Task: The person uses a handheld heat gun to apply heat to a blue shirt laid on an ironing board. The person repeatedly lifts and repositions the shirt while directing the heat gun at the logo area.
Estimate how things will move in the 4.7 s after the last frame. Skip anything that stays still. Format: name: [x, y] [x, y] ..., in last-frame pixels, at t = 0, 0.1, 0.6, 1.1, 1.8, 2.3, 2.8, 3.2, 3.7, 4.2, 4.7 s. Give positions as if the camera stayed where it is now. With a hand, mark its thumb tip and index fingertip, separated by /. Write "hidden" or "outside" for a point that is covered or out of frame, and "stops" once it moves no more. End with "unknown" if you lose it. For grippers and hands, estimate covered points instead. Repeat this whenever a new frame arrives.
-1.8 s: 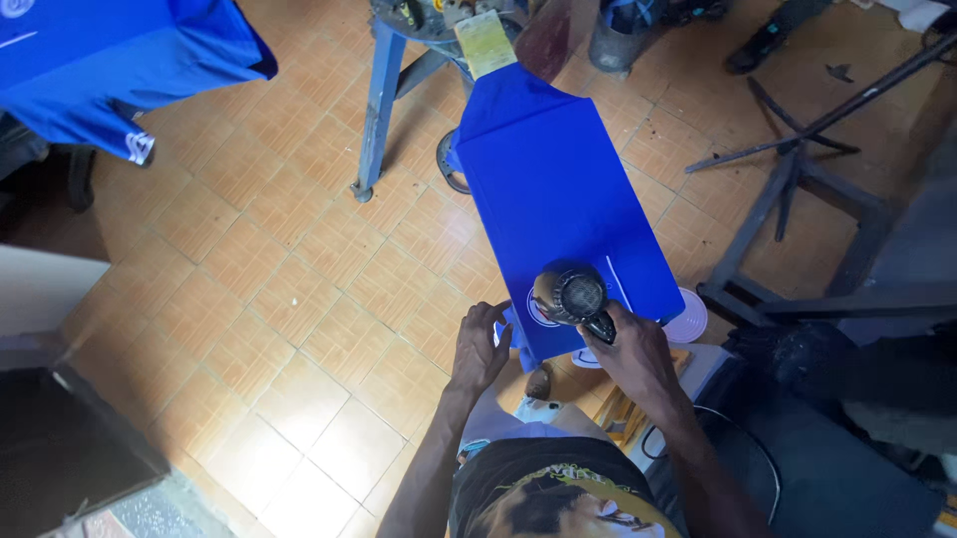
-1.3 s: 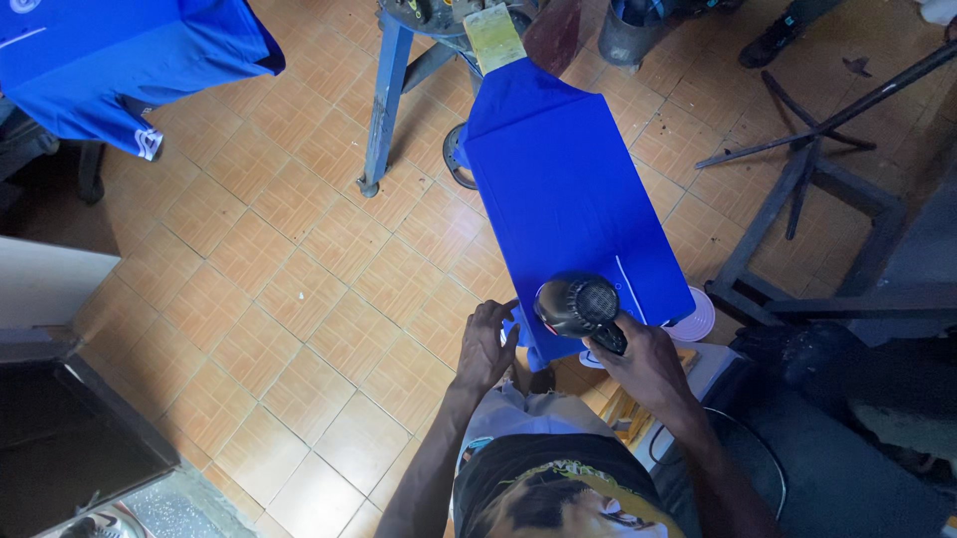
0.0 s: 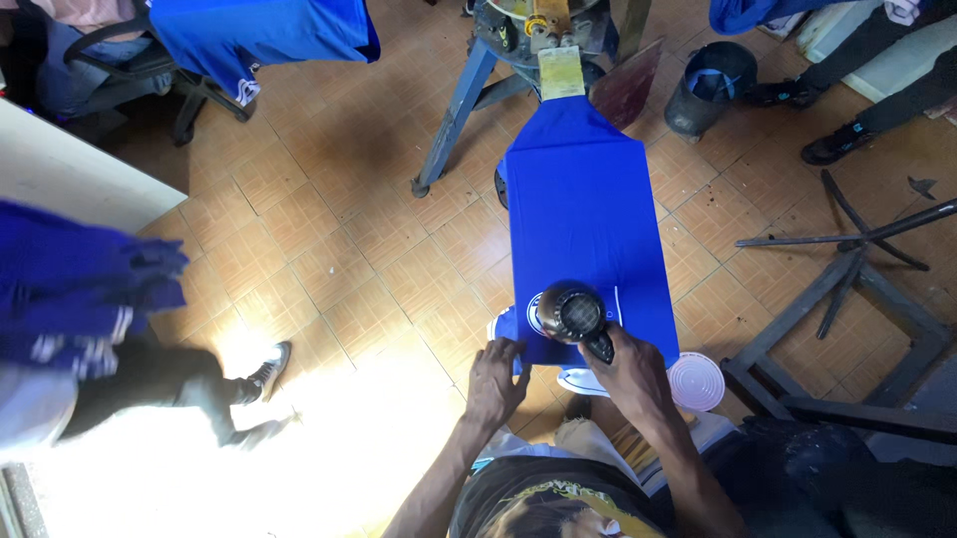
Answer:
black handheld heat gun: [573, 314] [571, 307] [565, 289] [561, 319] [611, 313] [621, 312] [618, 314] [609, 314] [574, 292] [572, 282] [570, 298]
blue shirt with white logo: [586, 239] [586, 239] [577, 236] [514, 237] [370, 188] [308, 123] [276, 65] [274, 39] [239, 62] hidden hidden
blue shirt with white logo: [763, 12] [763, 12] [794, 1] [820, 12] [889, 90] [826, 163] [719, 220] [619, 237] [574, 238] [582, 237] [582, 237]
blue shirt with white logo: hidden hidden hidden hidden hidden hidden hidden [737, 12] [751, 25] stops
blue shirt with white logo: [262, 30] [262, 30] [259, 32] [288, 24] hidden hidden hidden hidden hidden hidden hidden
left hand: [526, 366]/[525, 346] [529, 376]/[527, 354] [525, 377]/[519, 382] [530, 385]/[511, 403] [560, 371]/[550, 387] [577, 375]/[565, 389] [572, 381]/[564, 390] [560, 378]/[558, 380] [526, 373]/[528, 393] [550, 373]/[556, 393] [541, 368]/[557, 380]
right hand: [582, 343]/[598, 342] [577, 336]/[593, 335] [575, 321]/[592, 313] [567, 354]/[579, 340] [614, 348]/[627, 340] [619, 350]/[635, 341] [618, 349]/[633, 337] [612, 345]/[625, 335] [573, 338]/[577, 311] [580, 332]/[585, 308] [579, 347]/[584, 319]

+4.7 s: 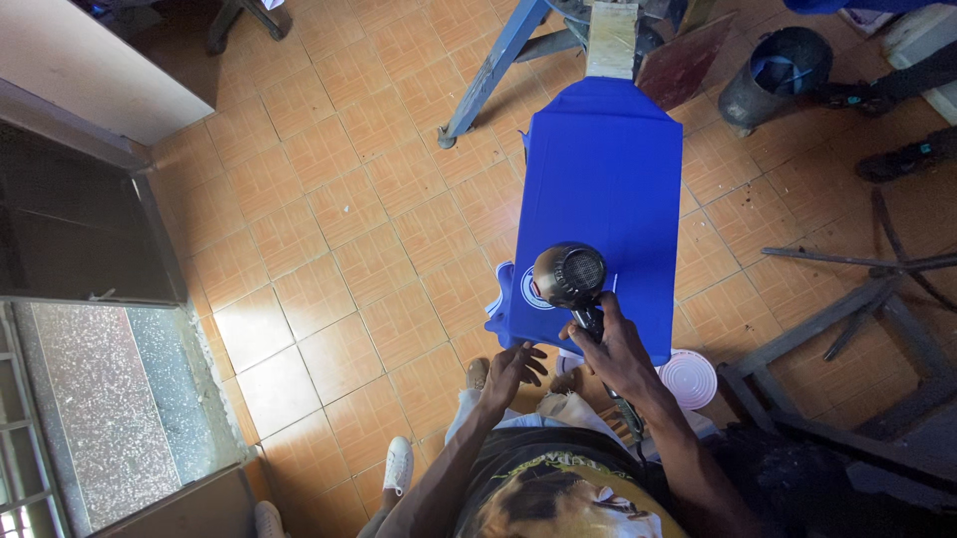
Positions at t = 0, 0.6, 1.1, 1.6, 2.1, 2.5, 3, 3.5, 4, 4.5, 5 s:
black handheld heat gun: [570, 276] [561, 276] [572, 282] [567, 269] [554, 272] [564, 286] [562, 303] [581, 290] [543, 262] [560, 264] [552, 256]
left hand: [530, 341]/[544, 356] [523, 351]/[514, 325] [489, 332]/[497, 350] [568, 380]/[577, 357] [585, 381]/[588, 369] [579, 381]/[583, 373] [584, 383]/[594, 370] [576, 395]/[594, 363] [574, 401]/[587, 368] stops
right hand: [569, 327]/[580, 299] [555, 322]/[571, 306] [568, 332]/[585, 311] [566, 316]/[580, 296] [557, 319]/[572, 298] [560, 338]/[573, 313] [566, 353]/[580, 327] [580, 338]/[598, 323] [546, 310]/[558, 294] [564, 311]/[580, 296] [550, 305]/[564, 289]

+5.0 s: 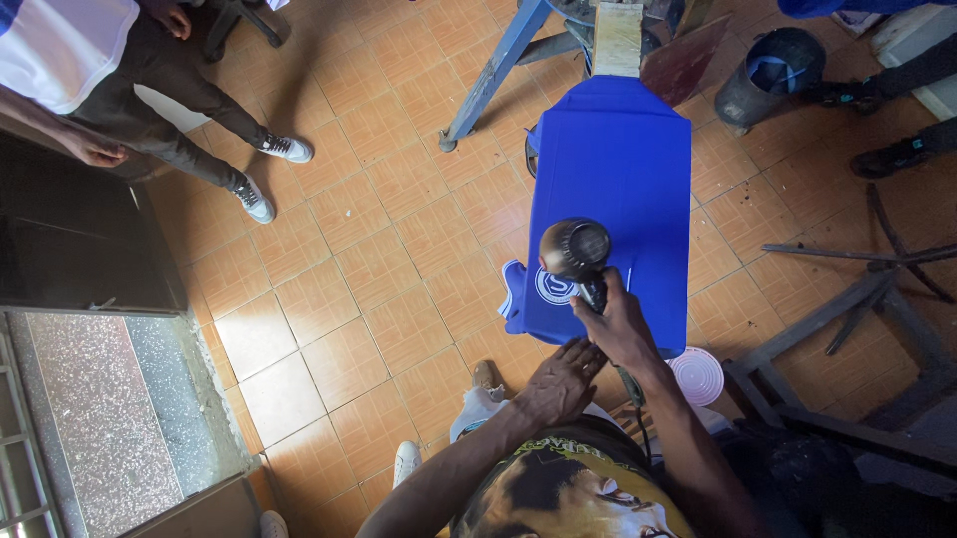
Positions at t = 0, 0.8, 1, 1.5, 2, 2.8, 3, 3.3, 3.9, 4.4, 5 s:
black handheld heat gun: [576, 251] [597, 263] [598, 264] [616, 268] [647, 269] [591, 280] [592, 263] [627, 254] [603, 292] [600, 287] [642, 273]
blue shirt with white logo: [610, 209] [539, 202] [468, 185] [363, 104] [315, 20] [281, 18] [273, 17] hidden hidden hidden hidden
blue shirt with white logo: [845, 7] [872, 17] [898, 38] [922, 129] [790, 193] [630, 206] stops
left hand: [596, 392]/[604, 361] [580, 364]/[576, 322] [585, 370]/[590, 337] [595, 368]/[605, 365] [594, 357]/[604, 355] [590, 381]/[598, 350] [588, 385]/[602, 351] [584, 380]/[597, 352] [584, 380]/[598, 359] [583, 381]/[593, 367] [587, 377]/[591, 372]
right hand: [576, 300]/[588, 283] [590, 311]/[607, 294] [597, 312]/[610, 297] [610, 319]/[625, 302] [631, 321]/[646, 305] [589, 332]/[600, 310] [591, 312]/[603, 296] [612, 303]/[630, 290] [598, 343]/[609, 322] [600, 338]/[609, 320] [626, 324]/[643, 304]

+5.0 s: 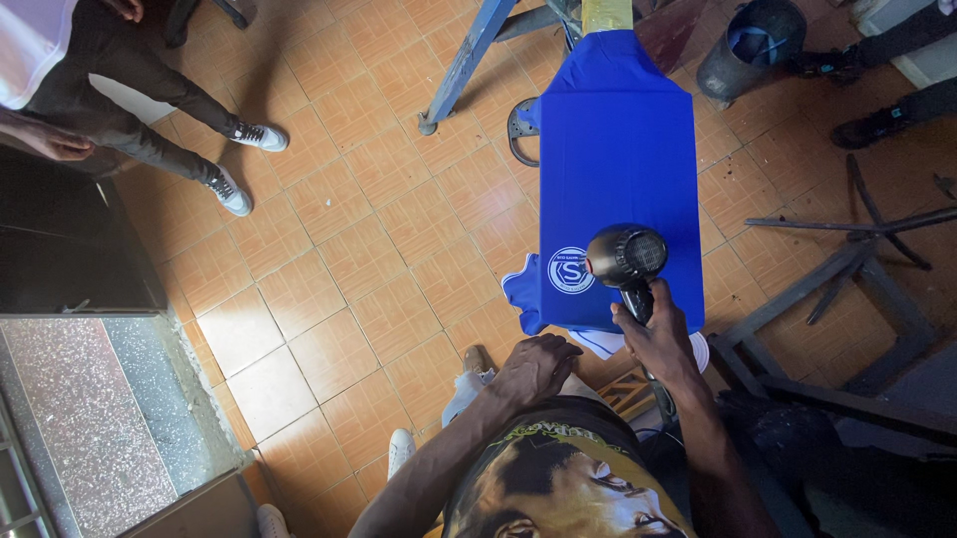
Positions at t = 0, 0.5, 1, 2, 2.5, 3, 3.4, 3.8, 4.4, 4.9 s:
black handheld heat gun: [627, 256] [591, 258] [614, 264] [619, 237] [616, 284] [587, 250] [617, 247] [618, 267] [590, 246] [638, 251]
left hand: [575, 361]/[579, 356] [570, 358]/[574, 353] [570, 356]/[573, 354] [573, 360]/[578, 355] [571, 361]/[576, 354] [572, 364]/[576, 358] [570, 363]/[574, 359] [574, 354]/[580, 348] [571, 352]/[569, 341] [566, 327]/[555, 281]
right hand: [612, 307]/[629, 286] [590, 307]/[601, 287] [606, 314]/[622, 297] [607, 284]/[625, 270] [609, 335]/[625, 314] [582, 298]/[598, 287] [604, 296]/[624, 284] [611, 316]/[633, 300] [583, 294]/[600, 282] [620, 300]/[638, 281]

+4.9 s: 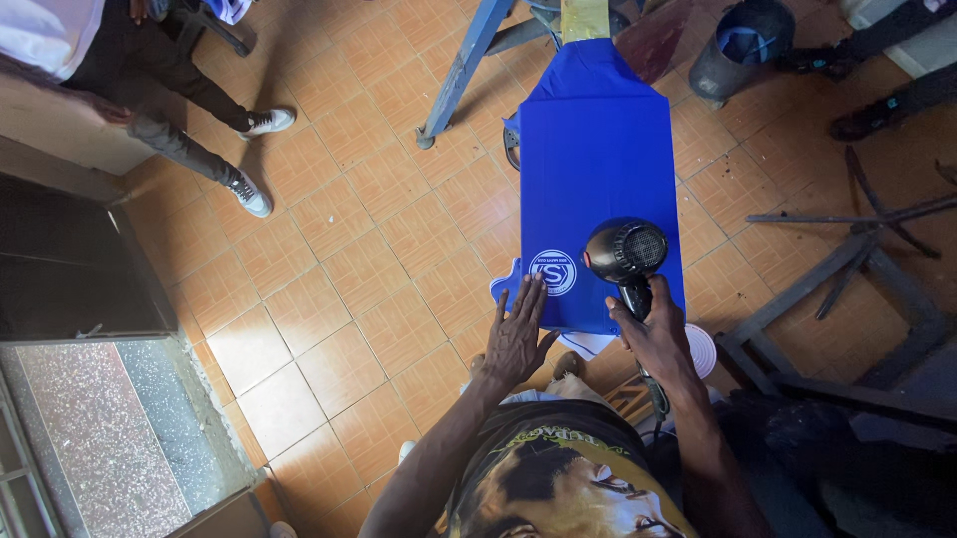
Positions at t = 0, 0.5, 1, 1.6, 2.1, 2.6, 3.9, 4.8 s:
black handheld heat gun: [625, 251] [611, 262] [573, 272] [599, 266] [613, 266] [612, 262] [568, 268] [562, 232]
blue shirt with white logo: [598, 190] [597, 189] [532, 186] [358, 128] [289, 36] [255, 5] hidden hidden
blue shirt with white logo: hidden hidden hidden [895, 86] [783, 160] [618, 188] [577, 192] [577, 192]
left hand: [560, 330]/[547, 285] [557, 343]/[548, 300] [567, 367]/[568, 362] [579, 352]/[576, 351] [584, 352]/[580, 350] [575, 350]/[577, 337] [548, 357]/[549, 338] [547, 356]/[549, 344]
right hand: [609, 300]/[627, 281] [600, 310]/[617, 290] [570, 318]/[583, 306] [592, 315]/[606, 303] [603, 314]/[618, 302] [598, 304]/[616, 292] [571, 315]/[586, 299] [559, 280]/[574, 265]

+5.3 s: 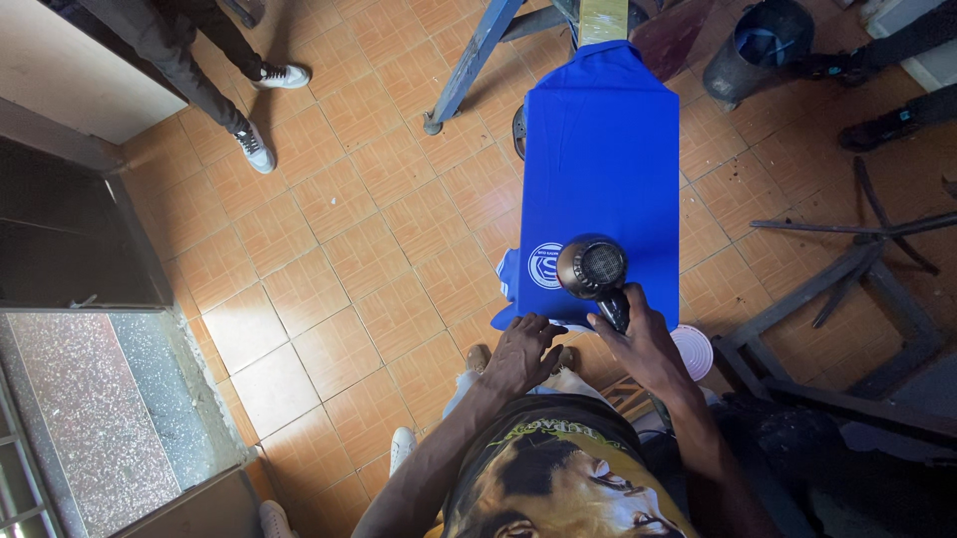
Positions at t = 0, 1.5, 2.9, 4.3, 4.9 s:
black handheld heat gun: [592, 266] [569, 239] [600, 238] [611, 247] [607, 255]
blue shirt with white logo: [601, 187] [601, 187] [601, 187] [538, 184] [368, 106]
left hand: [559, 346]/[564, 336] [558, 346]/[561, 335] [554, 340]/[551, 325] [548, 321]/[542, 281] [562, 327]/[561, 316]
right hand: [595, 316]/[613, 295] [566, 288]/[578, 271] [585, 288]/[605, 271] [598, 295]/[615, 281] [598, 305]/[613, 289]

